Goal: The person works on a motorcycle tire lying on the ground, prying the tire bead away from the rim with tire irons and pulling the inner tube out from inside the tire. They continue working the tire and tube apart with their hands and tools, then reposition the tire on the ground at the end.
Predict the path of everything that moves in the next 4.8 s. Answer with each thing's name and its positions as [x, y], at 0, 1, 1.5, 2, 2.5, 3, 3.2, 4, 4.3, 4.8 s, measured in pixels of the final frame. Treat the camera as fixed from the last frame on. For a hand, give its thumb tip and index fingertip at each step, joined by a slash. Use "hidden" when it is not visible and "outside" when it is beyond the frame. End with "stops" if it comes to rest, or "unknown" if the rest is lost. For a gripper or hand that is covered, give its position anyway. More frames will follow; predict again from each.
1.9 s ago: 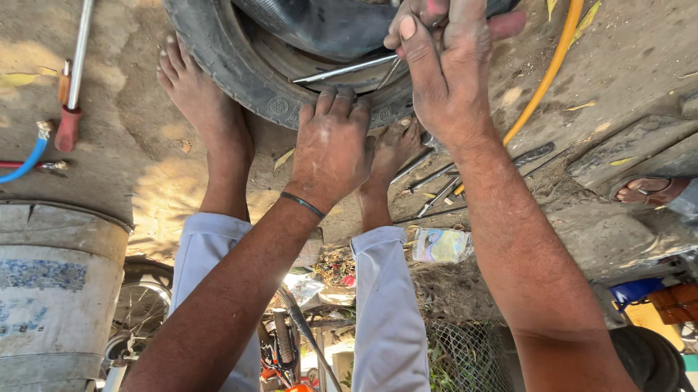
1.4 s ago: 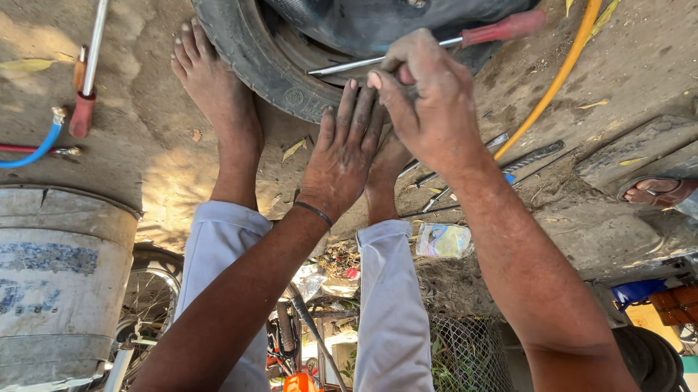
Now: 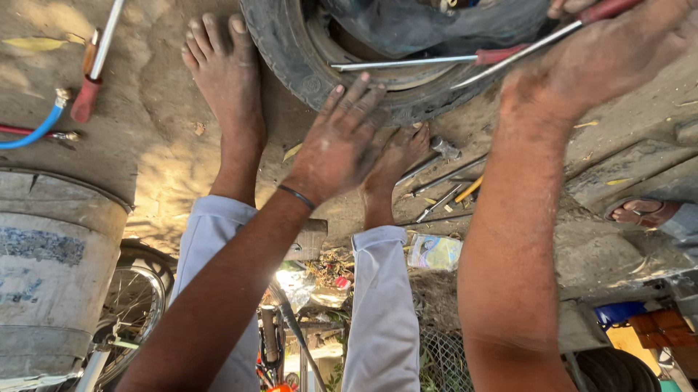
red-handled tire iron: [442, 61] [442, 61] [442, 61] [442, 61] [442, 61] [442, 61] [469, 90] [445, 207] [301, 171] [243, 113]
red-handled tire iron: [101, 52] [416, 121] [497, 36] [428, 132] [392, 181] [374, 158] [368, 109] [375, 151] [368, 146] [378, 153]
screwdriver with dull red handle: [551, 39] [487, 126] [467, 153] stops
left hand: [380, 148]/[383, 110] [356, 103]/[355, 90] [377, 126]/[376, 88] [356, 132]/[373, 84] [347, 134]/[372, 84] [380, 135]/[378, 80] [481, 70]/[509, 43] [378, 215]/[397, 185] [257, 235]/[266, 217] [211, 137]/[203, 132]
right hand: outside [549, 149]/[495, 122] outside/[576, 2] unknown

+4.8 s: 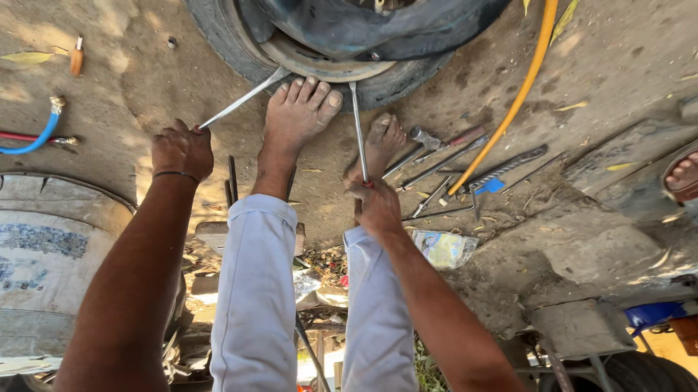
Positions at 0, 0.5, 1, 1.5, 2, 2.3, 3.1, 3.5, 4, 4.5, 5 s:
red-handled tire iron: [224, 113] [227, 112] [226, 110] [231, 114] [252, 155] [223, 112] [221, 167] [251, 166] [255, 150] [240, 119] [233, 120]
red-handled tire iron: [361, 147] [383, 179] [376, 160] [373, 138] [374, 136] [376, 135] [377, 136] [378, 136] [378, 134] [376, 141] [383, 142]
left hand: [200, 138]/[193, 134] [204, 135]/[191, 126] [202, 155]/[200, 125] [208, 150]/[210, 145] [234, 215]/[244, 219] [201, 135]/[205, 139] [207, 224]/[226, 210] [231, 203]/[261, 193] [254, 200]/[258, 181] [222, 144]/[226, 138] [224, 145]/[223, 141]
right hand: [356, 196]/[346, 192] [389, 227]/[387, 200] [377, 212]/[376, 192] [378, 172]/[383, 169] [378, 171]/[383, 169] [380, 172]/[384, 169] [380, 171]/[384, 168] [381, 171]/[384, 168] [381, 172]/[385, 168] [374, 175]/[381, 171] [382, 181]/[391, 180]

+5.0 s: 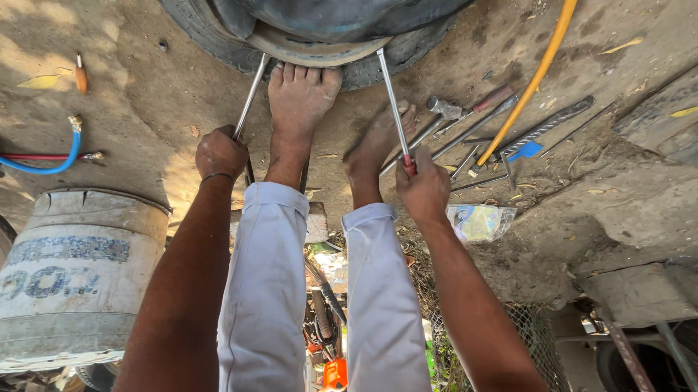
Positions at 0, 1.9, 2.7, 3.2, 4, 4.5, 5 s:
black inner tube: [344, 20] [349, 67] [329, 93] [332, 92] [344, 89] stops
red-handled tire iron: [244, 114] hidden [228, 122] stops
left hand: [238, 141]/[237, 136] outside [345, 126]/[335, 113] [338, 105]/[325, 96] [332, 91]/[326, 89] [327, 84]/[329, 80] [326, 74]/[328, 73]
right hand: [400, 160]/[409, 158] outside [340, 104]/[345, 89] [331, 76]/[340, 65] [326, 122]/[333, 70] [318, 109]/[331, 68] [399, 123]/[404, 120]

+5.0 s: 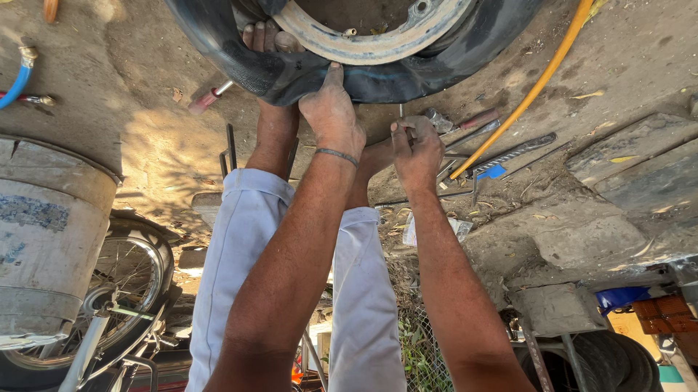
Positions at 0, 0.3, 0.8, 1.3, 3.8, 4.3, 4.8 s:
black rubber tire: [354, 60] [354, 60] [354, 60] [354, 60] [395, 25] [347, 44] [339, 41]
black inner tube: [354, 82] [351, 79] [336, 72] [336, 69] hidden hidden [200, 25]
metal wheel rim: [371, 46] [371, 46] [371, 46] [371, 46] outside [272, 17] [303, 22]
red-handled tire iron: [401, 114] [402, 115] [400, 116] [441, 123] [476, 115] stops
screwdriver with dull red handle: [467, 124] [467, 124] [467, 124] [467, 124] [467, 124] [467, 124] [450, 131]
left hand: [336, 63]/[334, 62] [344, 54]/[341, 71] [335, 41]/[332, 47] [350, 109]/[342, 103] unknown
right hand: [395, 126]/[401, 124] [385, 131]/[399, 124] [390, 119]/[398, 131] [416, 167]/[425, 164] [527, 75]/[465, 27] [438, 72]/[405, 50] [469, 102]/[474, 112]

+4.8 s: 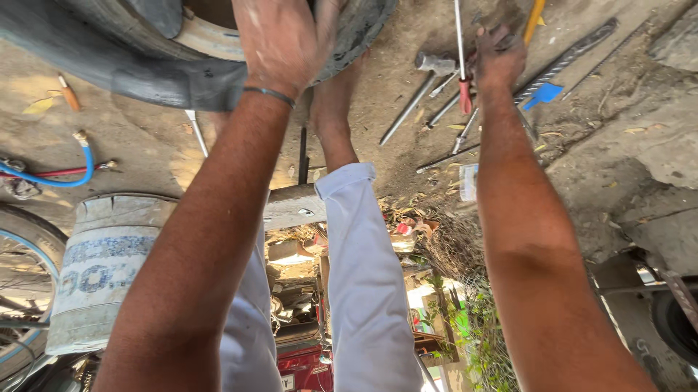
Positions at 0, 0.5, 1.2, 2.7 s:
black rubber tire: [262, 38] [243, 27] [236, 36] [174, 34]
black inner tube: [153, 74] [137, 66] [146, 74] [241, 76]
metal wheel rim: [213, 38] [199, 32] [191, 34] [203, 30]
screwdriver with dull red handle: [464, 68] [424, 71] [381, 83] [332, 67]
left hand: outside outside outside [364, 132]/[365, 87]
right hand: [480, 25]/[491, 34] [428, 116]/[440, 104] [412, 109]/[411, 87] [320, 154]/[366, 88]

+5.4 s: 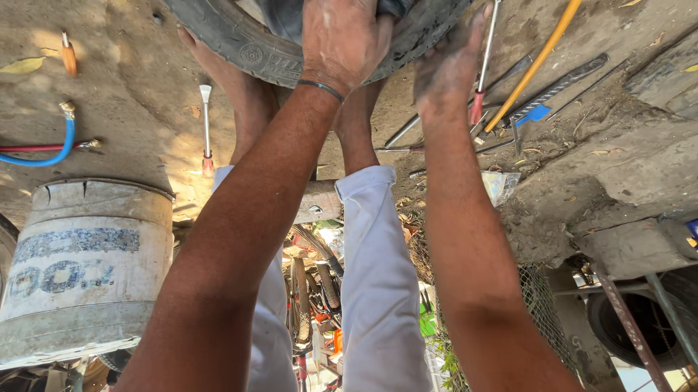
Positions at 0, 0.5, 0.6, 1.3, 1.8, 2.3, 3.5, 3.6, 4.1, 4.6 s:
black rubber tire: [316, 44] [318, 48] [319, 52] [304, 38] [324, 33] [323, 49] [335, 32] [341, 38] [367, 40] [344, 72]
black inner tube: [292, 16] [325, 13] [332, 12] [387, 6] outside [382, 3] [305, 9] [303, 9] [235, 41] [396, 18]
right hand: [487, 12]/[448, 6] [485, 32]/outside [488, 33]/outside [441, 35]/[447, 28] [300, 18]/outside [322, 46]/[330, 15] [313, 111]/[325, 71] [329, 96]/[334, 54] [315, 64]/outside [412, 5]/[424, 5]

